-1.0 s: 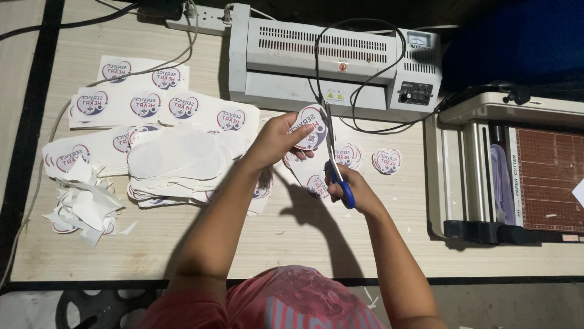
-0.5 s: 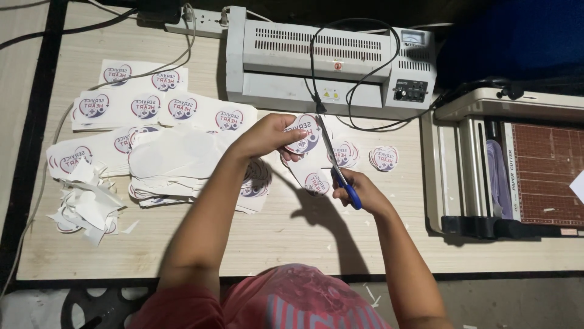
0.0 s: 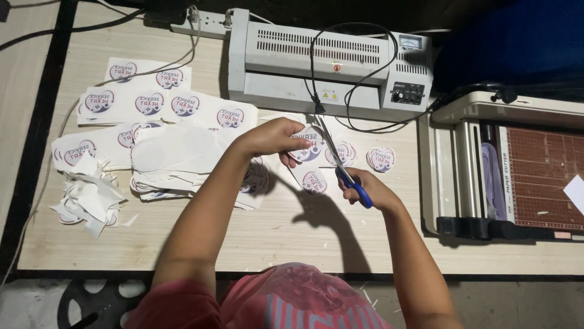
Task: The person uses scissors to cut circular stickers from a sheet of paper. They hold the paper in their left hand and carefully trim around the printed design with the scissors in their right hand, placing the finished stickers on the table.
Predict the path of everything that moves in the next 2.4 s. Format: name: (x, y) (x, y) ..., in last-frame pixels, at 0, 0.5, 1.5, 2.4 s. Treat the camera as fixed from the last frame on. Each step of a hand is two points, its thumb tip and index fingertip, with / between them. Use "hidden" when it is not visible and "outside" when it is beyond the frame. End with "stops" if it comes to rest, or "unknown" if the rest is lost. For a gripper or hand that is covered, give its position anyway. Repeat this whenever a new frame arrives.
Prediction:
blue-handled scissors: (341, 168) (347, 163) (400, 154) (354, 171)
round printed heart sticker: (306, 143) (304, 147) (392, 165) (382, 165)
left hand: (310, 144)/(307, 149) (306, 149)/(299, 153) (385, 178)/(385, 155) (315, 175)/(312, 165)
right hand: (340, 198)/(343, 187) (344, 190)/(354, 182) (399, 171)/(403, 164) (348, 174)/(351, 171)

